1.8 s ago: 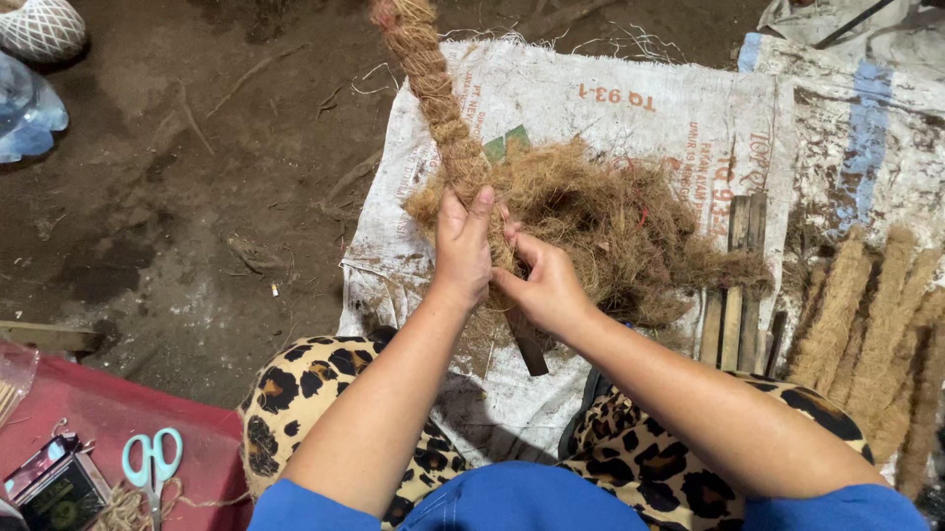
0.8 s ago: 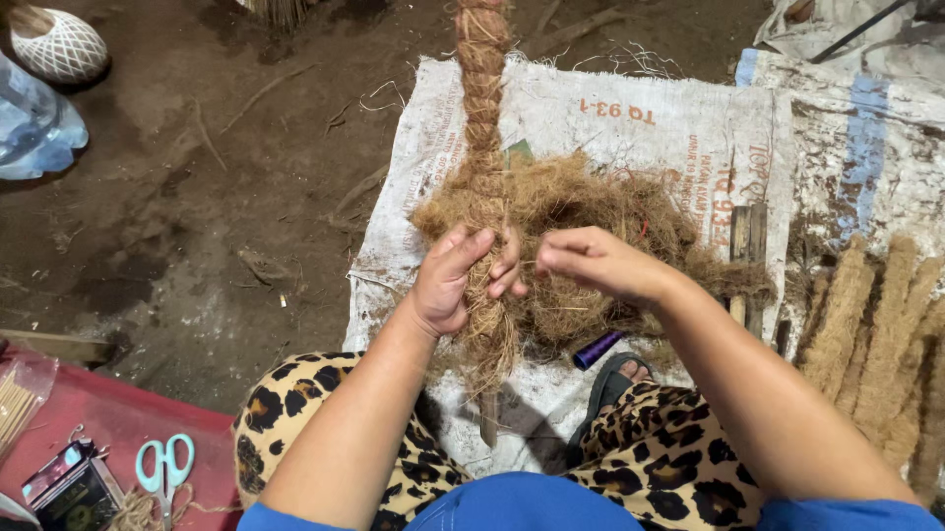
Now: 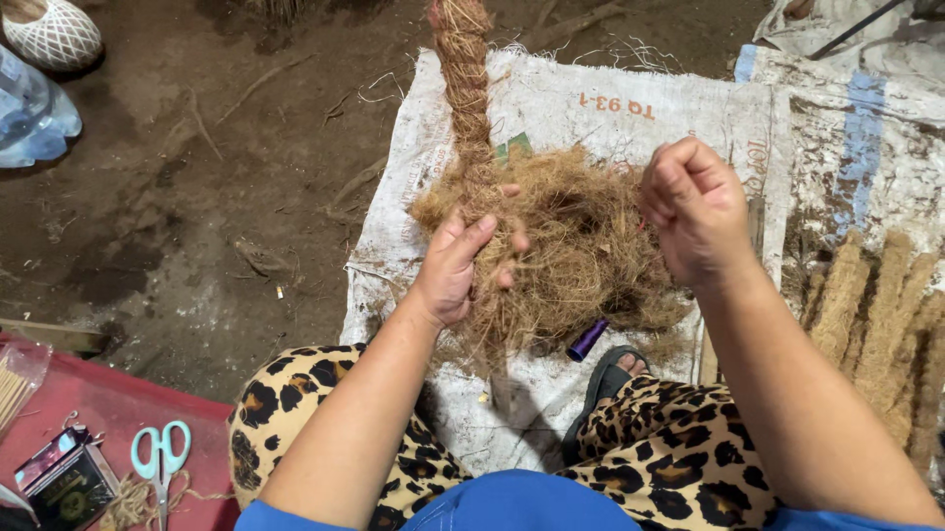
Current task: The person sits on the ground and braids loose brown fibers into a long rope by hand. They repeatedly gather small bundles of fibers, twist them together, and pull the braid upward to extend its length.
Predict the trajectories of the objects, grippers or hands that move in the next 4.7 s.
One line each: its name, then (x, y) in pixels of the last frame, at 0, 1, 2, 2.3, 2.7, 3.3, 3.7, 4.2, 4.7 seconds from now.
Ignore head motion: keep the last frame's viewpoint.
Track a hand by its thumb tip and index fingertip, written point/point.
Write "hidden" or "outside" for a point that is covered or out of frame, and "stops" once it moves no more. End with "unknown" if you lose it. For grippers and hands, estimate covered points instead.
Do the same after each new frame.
coir fiber-wrapped stick: (480, 192) (482, 197) (488, 192) (489, 193) (480, 198) (524, 208) (539, 208) (535, 210) (530, 214)
left hand: (491, 217)/(511, 192) (445, 206)/(467, 197) (512, 236)/(512, 226) (506, 232)/(498, 225) (484, 227)/(482, 227) (510, 260)/(527, 277) (535, 281)/(533, 280) (535, 300)/(533, 304) (528, 293)/(515, 305)
right hand: (662, 166)/(668, 184) (563, 248)/(617, 271) (587, 241)/(635, 271) (593, 238)/(637, 268) (593, 245)/(638, 269) (548, 241)/(577, 268) (548, 242)/(554, 255) (554, 243)/(591, 258) (568, 237)/(604, 251)

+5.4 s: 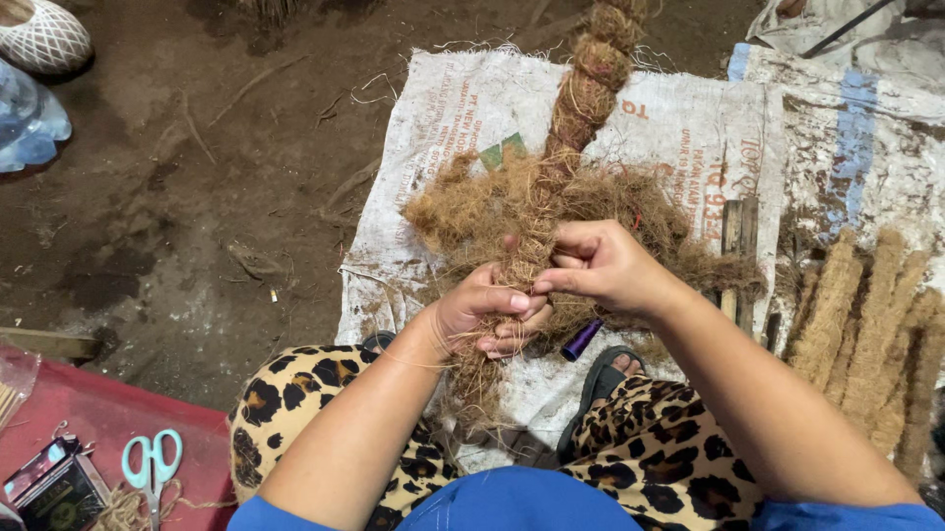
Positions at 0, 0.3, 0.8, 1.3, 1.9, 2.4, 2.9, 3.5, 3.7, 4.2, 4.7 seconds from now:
coir fiber-wrapped stick: (537, 221) (542, 222) (554, 202) (554, 200) (522, 194) (541, 203) (562, 233) (593, 242) (594, 243) (522, 207) (531, 207)
left hand: (522, 300)/(536, 297) (523, 304)/(535, 320) (540, 277)/(539, 255) (543, 274)/(548, 243) (521, 257)/(490, 229) (517, 283)/(535, 262) (523, 310)/(520, 347) (534, 328)/(525, 366) (531, 325)/(529, 362) (497, 283)/(506, 314) (504, 284)/(510, 314)
right hand: (539, 281)/(583, 270) (537, 278)/(587, 271) (541, 246)/(588, 259) (548, 240)/(571, 253) (565, 254)/(597, 284) (546, 255)/(579, 281) (553, 274)/(540, 268) (535, 296)/(528, 298) (533, 297)/(525, 299) (566, 255)/(569, 265) (556, 261)/(597, 275)

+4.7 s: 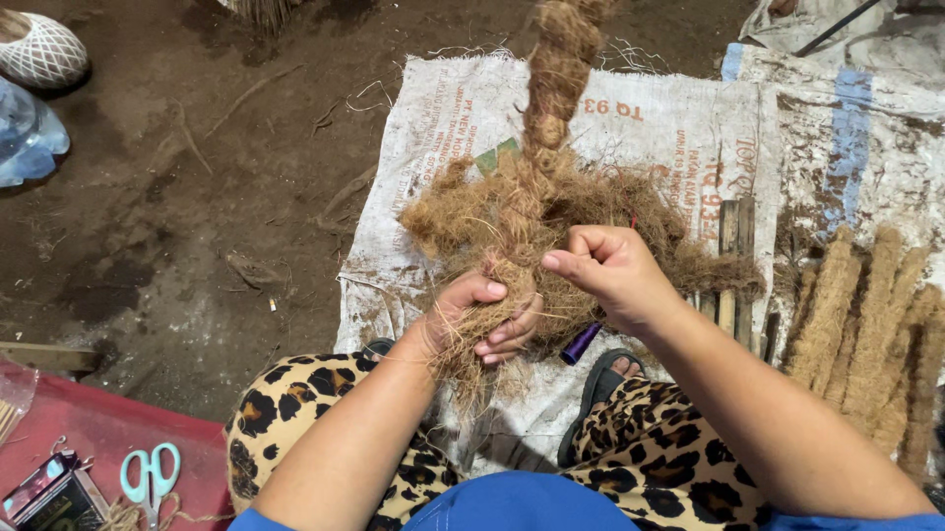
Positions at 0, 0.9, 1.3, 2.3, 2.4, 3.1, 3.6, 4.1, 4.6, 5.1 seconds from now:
coir fiber-wrapped stick: (524, 207) (559, 230) (559, 219) (541, 201) (541, 201) (530, 199) (533, 210) (560, 233) (558, 235) (543, 210)
left hand: (498, 284)/(505, 314) (507, 317)/(509, 357) (514, 271)/(560, 302) (535, 263)/(540, 240) (533, 263)/(536, 238) (519, 261)/(518, 245) (513, 278)/(526, 272) (519, 307)/(519, 335) (513, 308)/(557, 339) (511, 248)/(510, 223)
right hand: (550, 260)/(592, 274) (548, 302)/(515, 289) (561, 265)/(542, 274) (539, 236)/(549, 252) (537, 237)/(547, 252) (564, 248)/(595, 275) (556, 246)/(586, 266) (539, 271)/(535, 260) (546, 273)/(523, 280) (555, 232)/(561, 247)

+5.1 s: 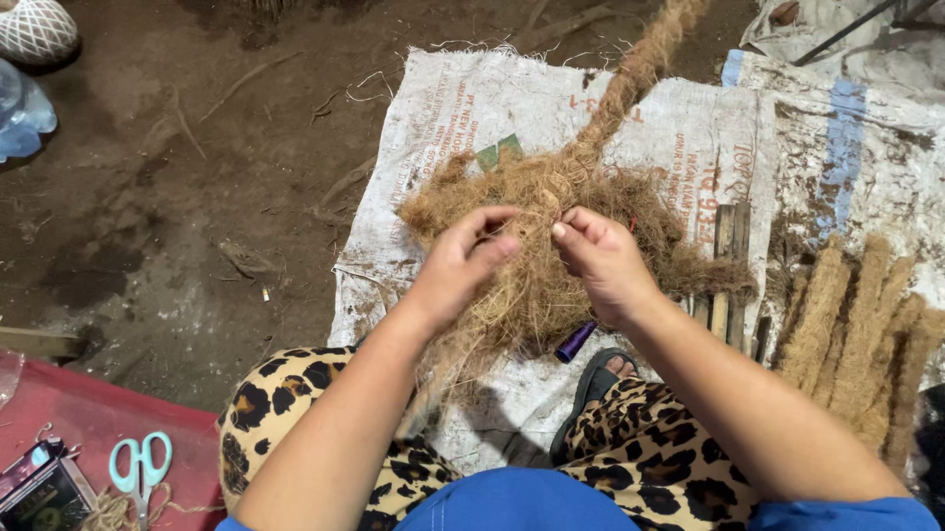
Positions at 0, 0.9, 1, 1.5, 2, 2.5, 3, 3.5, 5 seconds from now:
coir fiber-wrapped stick: (546, 204) (531, 192) (530, 192) (530, 198) (536, 216) (544, 225) (544, 207) (540, 195) (542, 194)
left hand: (515, 240)/(513, 216) (523, 250)/(509, 233) (524, 246)/(494, 233) (519, 246)/(529, 250) (513, 267)/(516, 320) (508, 281)/(532, 334) (543, 266)/(545, 273) (534, 260)/(533, 259) (539, 258)/(509, 231)
right hand: (558, 227)/(563, 242) (546, 252)/(558, 257) (548, 259)/(561, 269) (549, 253)/(558, 268) (546, 278)/(570, 261) (547, 288)/(573, 279) (544, 254)/(554, 259) (570, 235)/(561, 217) (563, 234)/(565, 251)

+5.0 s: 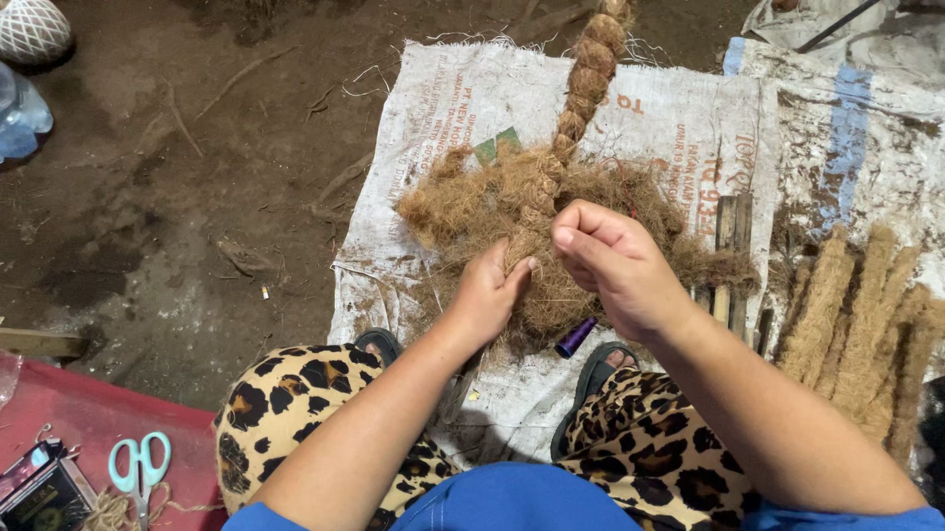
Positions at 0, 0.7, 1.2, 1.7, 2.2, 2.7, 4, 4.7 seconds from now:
coir fiber-wrapped stick: (542, 192) (521, 198) (523, 197) (547, 206) (545, 219) (551, 230) (508, 192) (542, 211)
left hand: (539, 257)/(509, 229) (519, 250)/(529, 246) (518, 253)/(523, 260) (524, 267)/(537, 282) (506, 251)/(531, 306) (504, 261)/(524, 338) (508, 254)/(517, 247) (534, 293)/(525, 314)
right hand: (563, 234)/(566, 251) (569, 244)/(575, 264) (578, 232)/(590, 254) (564, 237)/(576, 250) (552, 277)/(562, 274) (542, 276)/(547, 275) (544, 266)/(587, 290) (546, 263)/(558, 276)

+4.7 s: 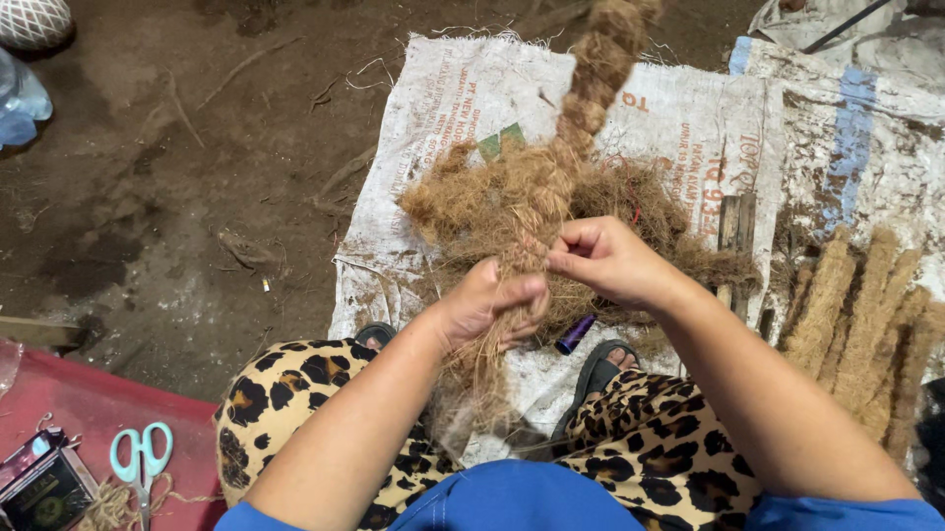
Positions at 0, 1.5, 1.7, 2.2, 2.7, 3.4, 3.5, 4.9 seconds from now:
coir fiber-wrapped stick: (545, 207) (530, 184) (527, 184) (524, 194) (554, 204) (565, 221) (566, 221) (555, 181)
left hand: (536, 288)/(526, 310) (517, 235)/(519, 249) (515, 237)/(514, 245) (511, 238)/(520, 247) (526, 272)/(534, 288) (517, 283)/(513, 333) (521, 285)/(535, 340) (540, 258)/(519, 218)
right hand: (548, 259)/(560, 272) (545, 251)/(572, 273) (543, 267)/(572, 289) (551, 246)/(579, 272) (555, 257)/(561, 270) (548, 280)/(518, 262) (554, 281)/(522, 270) (556, 254)/(561, 258)

